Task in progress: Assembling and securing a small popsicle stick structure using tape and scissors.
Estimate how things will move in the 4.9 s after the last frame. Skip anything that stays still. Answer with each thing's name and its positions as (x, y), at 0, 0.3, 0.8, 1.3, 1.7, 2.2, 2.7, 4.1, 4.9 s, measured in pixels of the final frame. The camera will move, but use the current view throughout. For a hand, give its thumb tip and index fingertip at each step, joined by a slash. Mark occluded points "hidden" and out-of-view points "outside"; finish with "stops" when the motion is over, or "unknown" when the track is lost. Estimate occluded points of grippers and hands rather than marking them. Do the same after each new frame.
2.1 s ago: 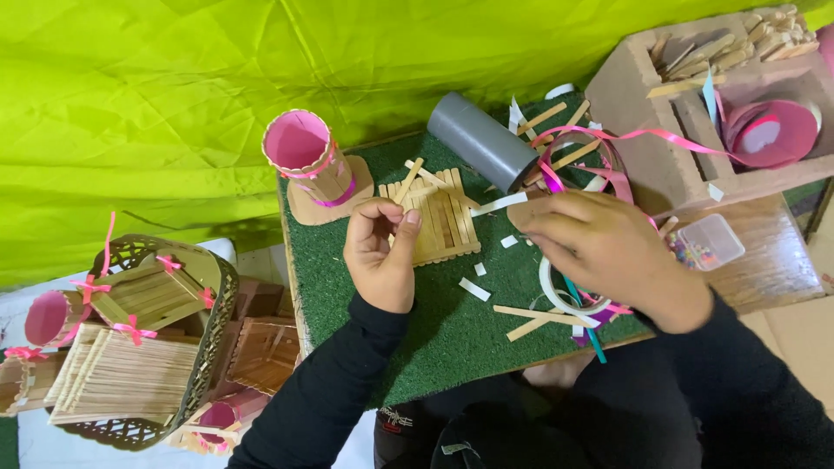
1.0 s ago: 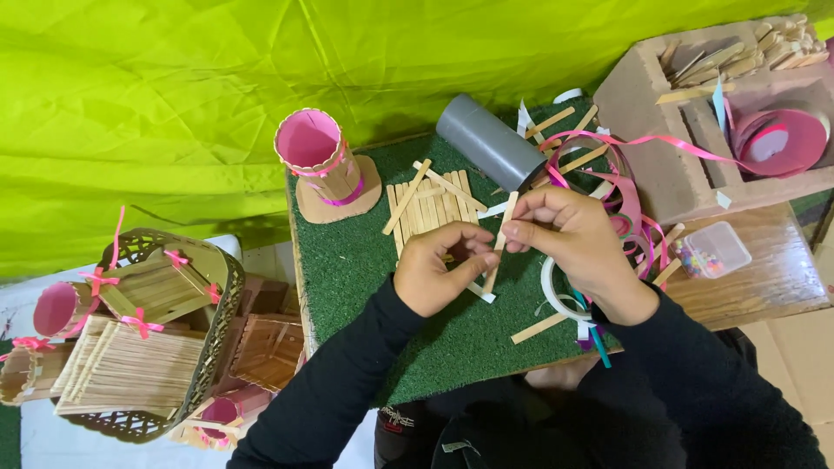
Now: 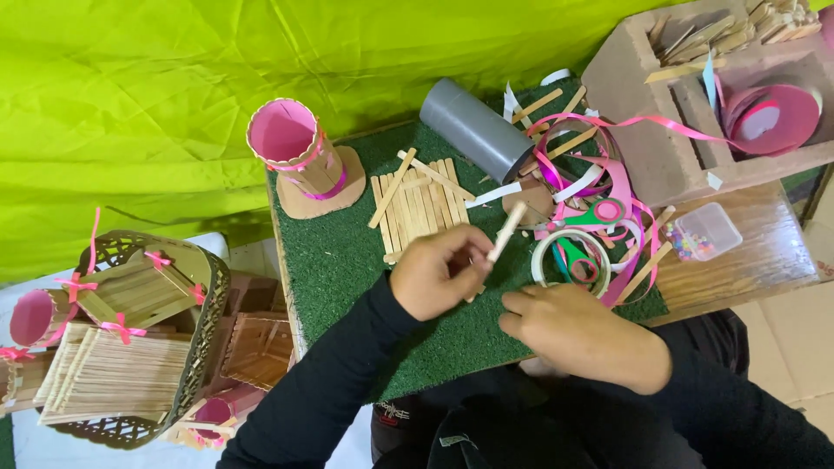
green and pink scissors: (589, 215) (589, 215) (589, 215) (589, 215) (589, 215) (589, 215) (577, 228) (590, 237) (571, 247)
long popsicle stick: (502, 240) (516, 291) (509, 299) stops
short popsicle stick piece: (537, 305) (541, 297) (483, 240) (465, 230) (465, 229) (471, 216) (466, 214) (461, 198) (447, 199)
white tape roll: (571, 266) (571, 266) (571, 266) (571, 266) (571, 266) (571, 266) (566, 279) (561, 277) (520, 273)
left hand: (483, 267)/(489, 251) (493, 305)/(498, 291) (469, 254)/(477, 251) (447, 243)/(450, 239) (445, 237)/(440, 241) (456, 229)/(453, 233) (450, 228)/(452, 218) (439, 213)/(442, 208) (433, 208)/(438, 208)
right hand: (525, 332)/(516, 329) (549, 291)/(536, 269) (496, 233)/(493, 224) (514, 232)/(504, 221) (576, 258)/(571, 249) (598, 263)/(592, 233) (582, 244)/(581, 234) (594, 267)/(590, 238) (575, 258)/(573, 239)

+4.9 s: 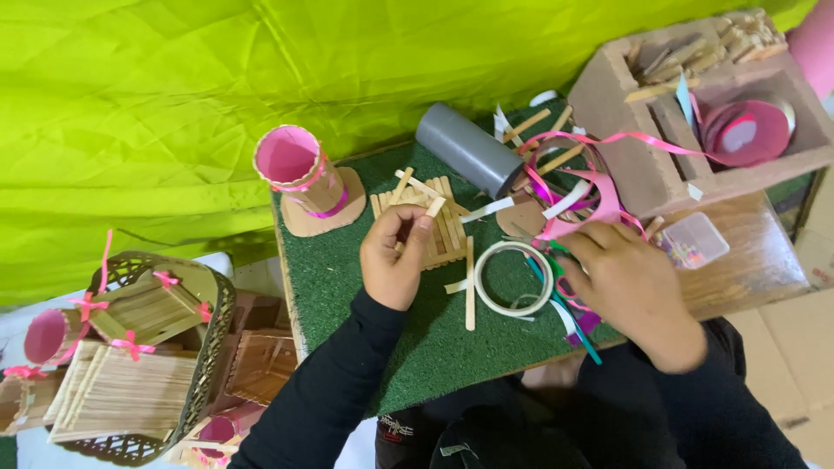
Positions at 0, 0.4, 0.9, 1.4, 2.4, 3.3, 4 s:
green and pink scissors: (553, 250) (548, 258) (551, 275) (509, 269) (512, 275) (474, 218) (466, 222)
short popsicle stick piece: (434, 208) (432, 210) (454, 229) (471, 239) (473, 243) (464, 239) (461, 236)
left hand: (425, 218)/(430, 218) (429, 229)/(432, 218) (446, 251)/(455, 224) (462, 265)/(471, 235) (464, 266)/(474, 240) (456, 255)/(455, 234) (454, 243)/(432, 226)
right hand: (565, 262)/(562, 243) (577, 279)/(576, 246) (587, 308)/(566, 255) (542, 302)/(520, 273) (539, 305)/(522, 283) (467, 237)/(477, 194) (463, 244)/(468, 205)

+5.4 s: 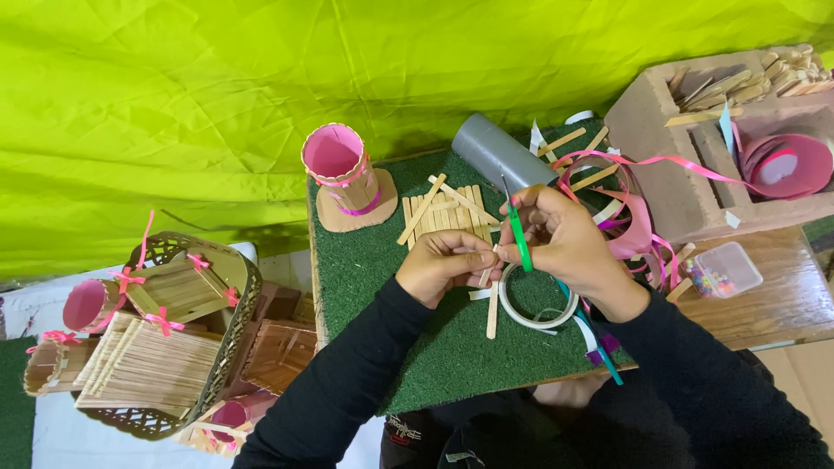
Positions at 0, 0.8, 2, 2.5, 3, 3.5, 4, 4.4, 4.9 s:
green and pink scissors: (516, 227) (537, 278) (541, 284) (554, 307) (560, 313) (564, 304) (565, 264) (566, 261) (570, 319)
short popsicle stick piece: (489, 267) (461, 237) (484, 264) (505, 285) (513, 292) (487, 247) (490, 254) (500, 260) (467, 225)
left hand: (490, 257)/(490, 254) (453, 226)/(454, 230) (477, 249)/(470, 253) (500, 270)/(491, 271) (508, 282)/(499, 282) (480, 253)/(476, 255) (483, 263)/(477, 263) (492, 269)/(486, 265) (462, 240)/(457, 233)
right hand: (495, 255)/(506, 208) (544, 316)/(525, 286) (553, 325)/(527, 288) (573, 352)/(548, 317) (579, 355)/(551, 319) (582, 348)/(571, 294) (585, 294)/(581, 243) (588, 276)/(590, 233) (564, 323)/(568, 296)

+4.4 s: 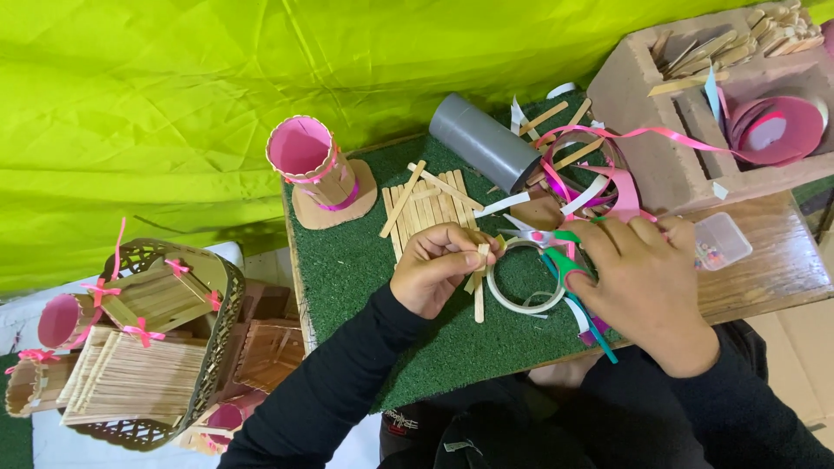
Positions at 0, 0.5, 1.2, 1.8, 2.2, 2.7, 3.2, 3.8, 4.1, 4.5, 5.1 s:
green and pink scissors: (553, 248) (559, 306) (505, 302) (497, 248) (500, 248) (514, 247) (520, 230) (517, 214) (513, 216) (507, 239) (503, 245)
long popsicle stick: (478, 289) (478, 289) (471, 287) (465, 285) (458, 300) (468, 307) (472, 284) (478, 296) (477, 304) (472, 292) (473, 292)
short popsicle stick piece: (483, 251) (448, 217) (451, 217) hidden hidden hidden hidden hidden hidden hidden hidden
left hand: (476, 261)/(469, 257) (444, 232)/(438, 226) (446, 231)/(444, 225) (482, 257)/(474, 259) (483, 255)/(475, 258) (486, 258)/(486, 259) (483, 259)/(476, 252) (481, 254)/(481, 254) (484, 258)/(482, 260) (476, 242)/(477, 245) (478, 246)/(477, 247)
right hand: (575, 261)/(575, 217) (554, 311)/(556, 282) (526, 312)/(522, 281) (527, 249)/(491, 233) (507, 253)/(487, 230) (507, 258)/(502, 232) (501, 245)/(507, 206) (495, 253)/(498, 209) (497, 253)/(499, 212) (484, 260)/(496, 224) (486, 256)/(491, 227)

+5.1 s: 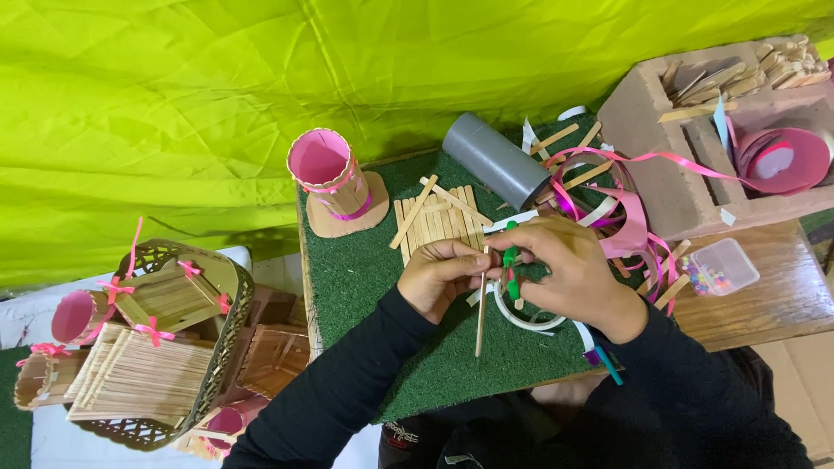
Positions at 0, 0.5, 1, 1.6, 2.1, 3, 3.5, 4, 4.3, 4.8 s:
green and pink scissors: (511, 258) (525, 241) (518, 224) (497, 263) (516, 225) (508, 278) (506, 278) (527, 297) (531, 299) (586, 244)
long popsicle stick: (482, 302) (479, 282) (492, 288) (480, 281) (499, 256) (515, 207) (517, 209) (541, 232) (545, 221) (553, 203)
left hand: (486, 258)/(484, 259) (473, 248)/(468, 248) (486, 258)/(475, 250) (490, 283)/(491, 275) (483, 269)/(484, 265) (468, 244)/(471, 237) (470, 242)/(472, 236) (491, 261)/(494, 254) (497, 264)/(501, 255) (484, 258)/(494, 257)
right hand: (493, 269)/(499, 240) (497, 279)/(507, 236) (482, 256)/(495, 222) (504, 287)/(498, 251) (512, 253)/(519, 209) (499, 313)/(501, 293) (497, 312)/(499, 293) (519, 333)/(523, 314) (526, 336)/(529, 316) (554, 260)/(575, 219)

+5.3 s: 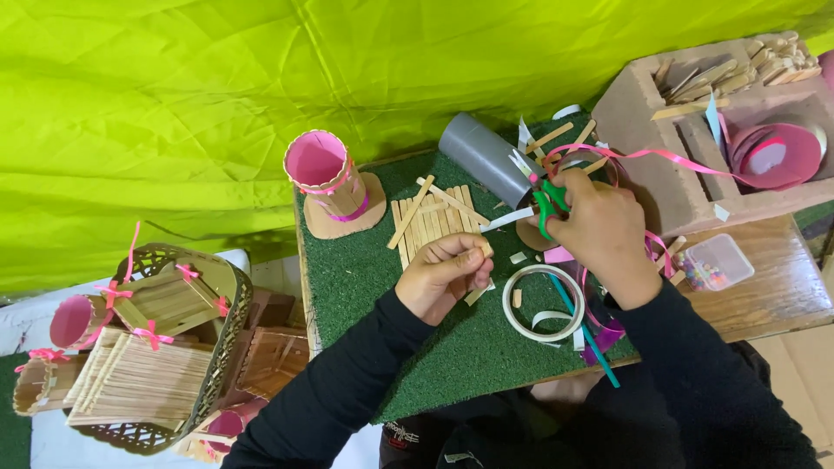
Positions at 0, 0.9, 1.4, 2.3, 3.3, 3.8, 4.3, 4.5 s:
green and pink scissors: (543, 193) (632, 171) (586, 248) (655, 240) (541, 203) (614, 196) (515, 219) (513, 221)
long popsicle stick: (552, 200) (552, 200) (552, 200) (552, 200) (568, 186) (577, 179) (465, 210) (472, 213)
left hand: (479, 249)/(488, 248) (455, 233)/(460, 230) (456, 226)/(463, 221) (460, 227)/(468, 224) (456, 222)/(462, 225) (456, 224)/(460, 227) (464, 235)/(463, 233) (470, 243)/(466, 235)
right hand: (559, 222)/(563, 185) (598, 192)/(630, 160) (608, 268)/(608, 223) (644, 264)/(653, 210) (571, 219)/(566, 191) (616, 216)/(634, 183) (474, 238)/(504, 210) (473, 239)/(500, 207)

